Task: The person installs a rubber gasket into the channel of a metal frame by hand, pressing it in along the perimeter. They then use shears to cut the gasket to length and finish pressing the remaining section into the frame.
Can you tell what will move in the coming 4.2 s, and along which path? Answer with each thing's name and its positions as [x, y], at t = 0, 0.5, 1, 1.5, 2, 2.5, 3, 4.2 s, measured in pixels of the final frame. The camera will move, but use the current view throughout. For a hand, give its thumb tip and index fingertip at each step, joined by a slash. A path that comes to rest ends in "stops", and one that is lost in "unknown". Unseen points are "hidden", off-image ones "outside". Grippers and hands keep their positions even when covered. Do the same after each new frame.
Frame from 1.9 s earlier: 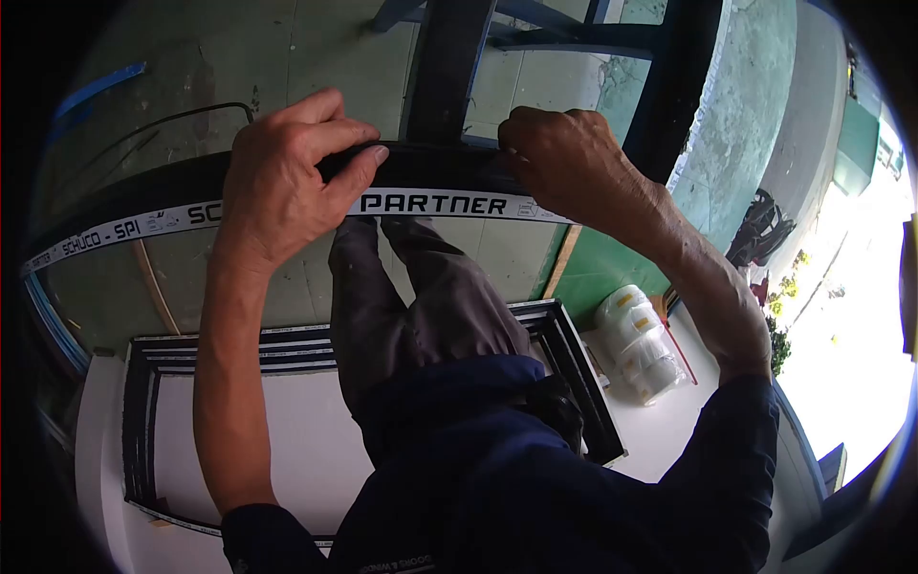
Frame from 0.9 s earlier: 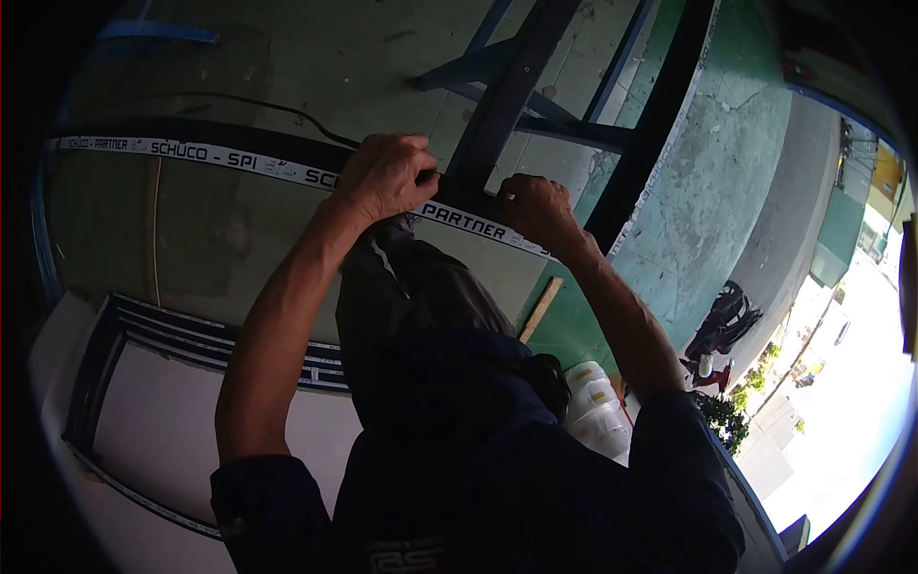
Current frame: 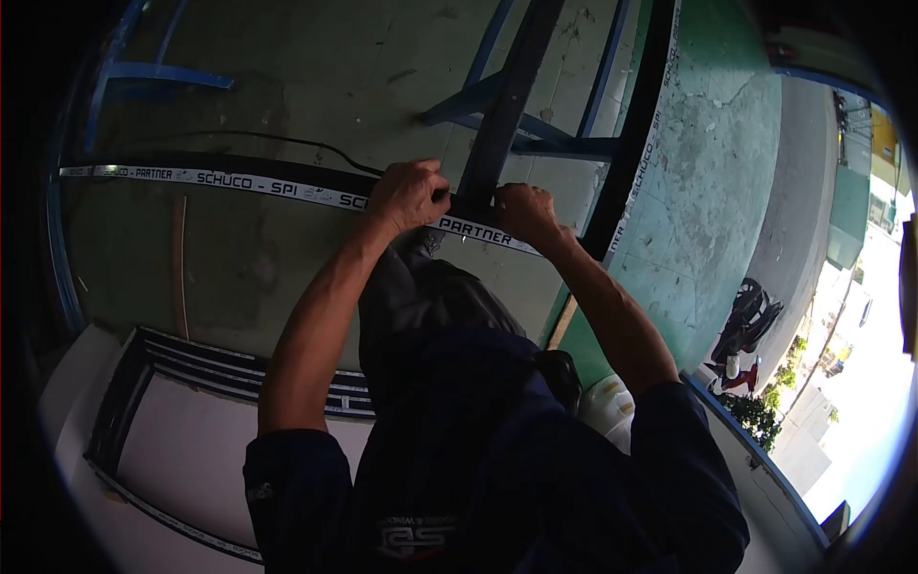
black rubber gasket strip: [327, 146] [334, 140] [355, 131] [365, 149] [365, 140] [356, 141] [349, 139] [328, 128]
left hand: [444, 196]/[440, 190] [466, 205]/[462, 194] [469, 206]/[461, 199] [470, 206]/[464, 195] [463, 204]/[456, 195] [460, 204]/[458, 195] [447, 197]/[449, 193] [423, 193]/[420, 184]
right hand: [496, 210]/[500, 208] [496, 210]/[499, 210] [485, 213]/[494, 204] [483, 212]/[489, 201] [477, 210]/[490, 198] [473, 213]/[482, 201] [472, 204]/[477, 199] [456, 203]/[459, 196]

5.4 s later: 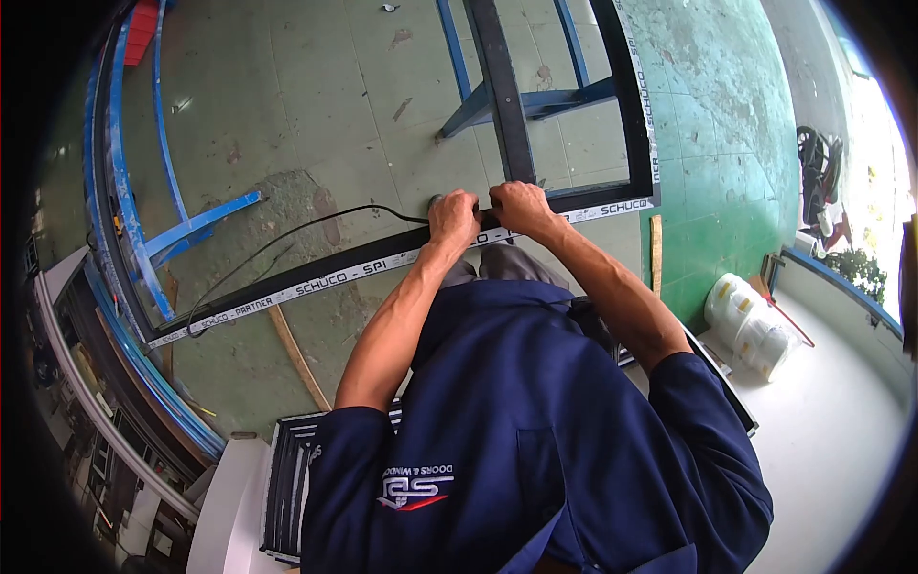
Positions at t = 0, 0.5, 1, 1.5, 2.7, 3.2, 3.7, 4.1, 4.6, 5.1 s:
black rubber gasket strip: [367, 207] [365, 213] [356, 212] [370, 211] [473, 214] [488, 219] [505, 224] [551, 197] [560, 195] [527, 212]
right hand: [496, 209]/[498, 205] [490, 213]/[492, 207] [484, 214]/[481, 209] [504, 211]/[509, 204] [612, 177]/[614, 184] unknown

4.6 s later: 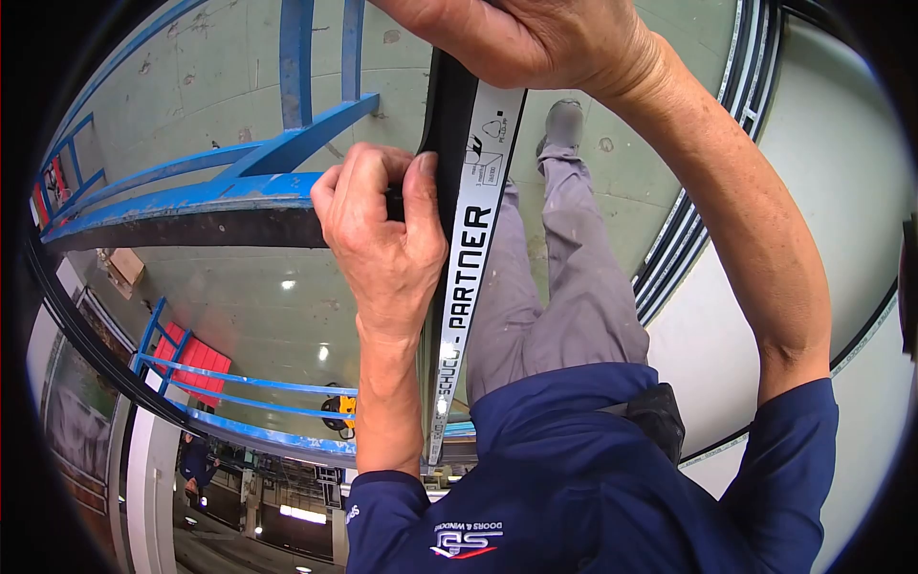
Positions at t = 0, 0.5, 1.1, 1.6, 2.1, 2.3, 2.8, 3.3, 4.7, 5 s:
black rubber gasket strip: [425, 149] [415, 319] [415, 319] [418, 194] [421, 187] [420, 178] [389, 74] [273, 366] [423, 114] [433, 36]
left hand: [428, 157]/[411, 180] [435, 149]/[408, 158] [377, 114]/[385, 95] [420, 197]/[416, 192] [419, 195]/[414, 198] [421, 190]/[412, 196] [423, 92]/[399, 79] [435, 30]/outside [430, 121]/[398, 69] [434, 54]/[410, 16]
right hand: outside outside outside outside outside outside outside [311, 10]/outside [471, 260]/[503, 153] [472, 263]/[504, 153]

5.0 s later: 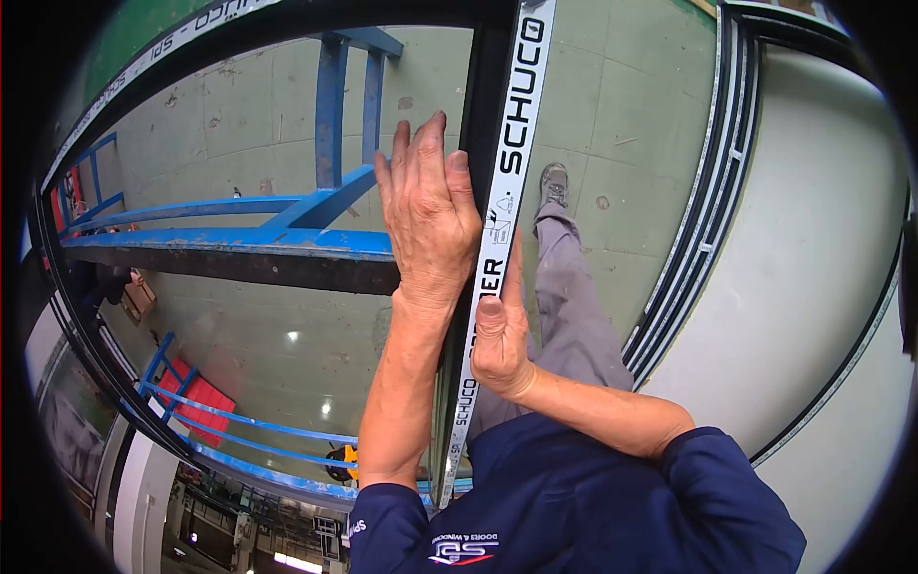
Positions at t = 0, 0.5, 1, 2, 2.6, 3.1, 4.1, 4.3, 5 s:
black rubber gasket strip: [463, 143] [475, 52] [469, 47] [462, 36] [356, 266] [332, 291] [367, 427] [375, 447] [376, 434]
left hand: [461, 152]/[441, 116] [470, 69]/[476, 62] [465, 46]/[475, 68] [442, 38]/[472, 58] [465, 36]/[477, 50] [480, 56]/[467, 46] [426, 398]/[419, 378] [425, 419]/[420, 411] [437, 396]/[429, 395]
right hand: [488, 305]/[510, 225] [491, 298]/[512, 221] [488, 296]/[500, 222] [470, 329]/[504, 247] [479, 337]/[502, 262] [491, 340]/[506, 269] [438, 379]/[417, 370] [439, 367]/[432, 359] [436, 363]/[432, 359]

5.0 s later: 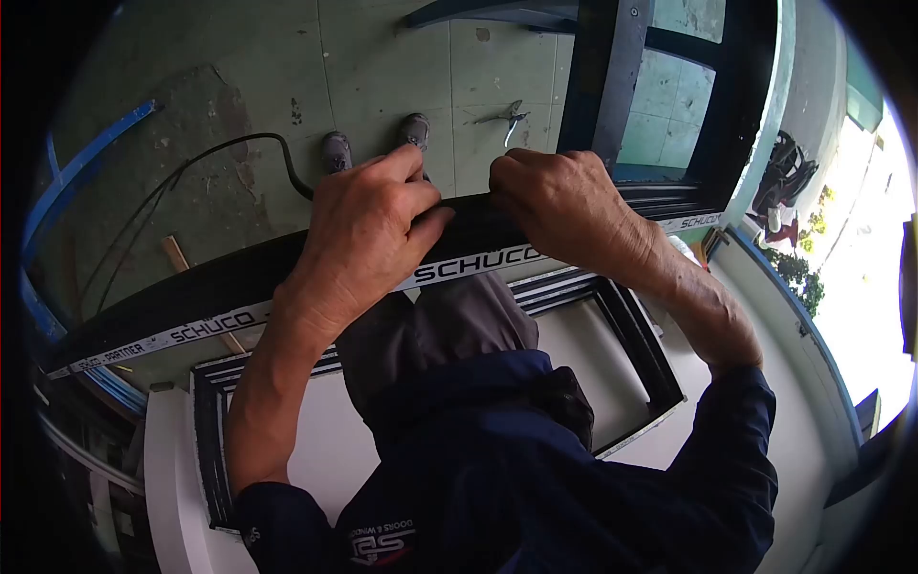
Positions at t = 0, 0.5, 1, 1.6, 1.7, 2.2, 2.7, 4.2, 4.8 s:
black rubber gasket strip: [258, 136] [252, 148] [244, 155] [235, 156] [235, 155] [210, 163] [219, 166] [203, 168] [202, 171]
left hand: [434, 215]/[427, 202] [434, 214]/[419, 207] [439, 213]/[423, 205] [439, 211]/[421, 207] [439, 211]/[424, 206] [359, 240]/[357, 213] [355, 229]/[362, 206] [361, 228]/[350, 224] [359, 228]/[346, 227]
right hand: [507, 197]/[509, 188] [484, 200]/[490, 192] [486, 204]/[487, 197] [480, 209]/[475, 197] [476, 209]/[476, 197] [472, 211]/[474, 197] [455, 212]/[457, 202] [422, 218]/[424, 207] [405, 223]/[407, 210]

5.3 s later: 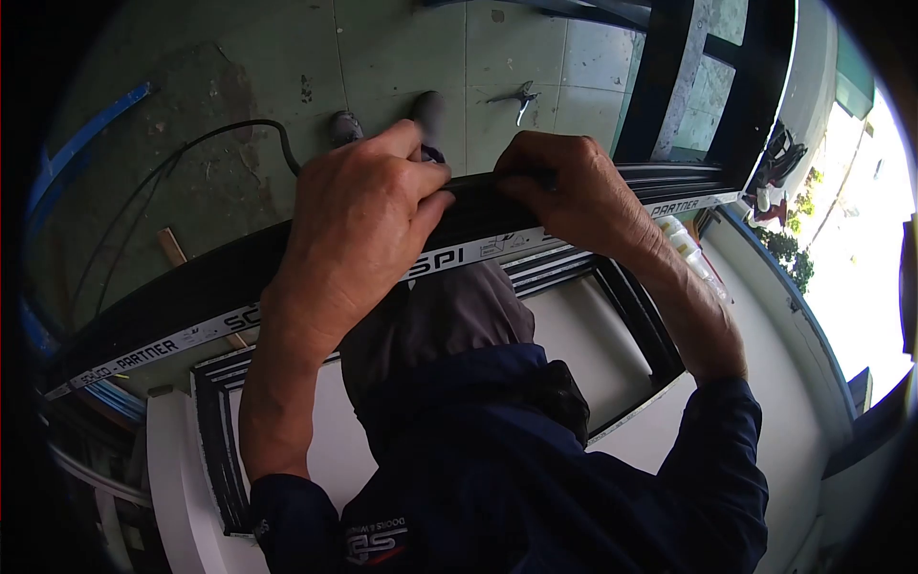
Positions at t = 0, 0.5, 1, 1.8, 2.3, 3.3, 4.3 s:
black rubber gasket strip: [255, 122] [245, 135] [229, 147] [218, 138] [210, 152] [193, 168] [223, 154]
left hand: [437, 199]/[439, 176] [420, 197]/[423, 177] [422, 199]/[417, 185] [398, 205]/[382, 197] [398, 204]/[381, 199] [364, 214]/[358, 196] [375, 202]/[365, 188]
right hand: [507, 185]/[506, 174] [488, 188]/[483, 177] [464, 190]/[465, 180] [457, 194]/[457, 181] [452, 192]/[448, 186] [437, 197]/[434, 186] [429, 199]/[434, 184]

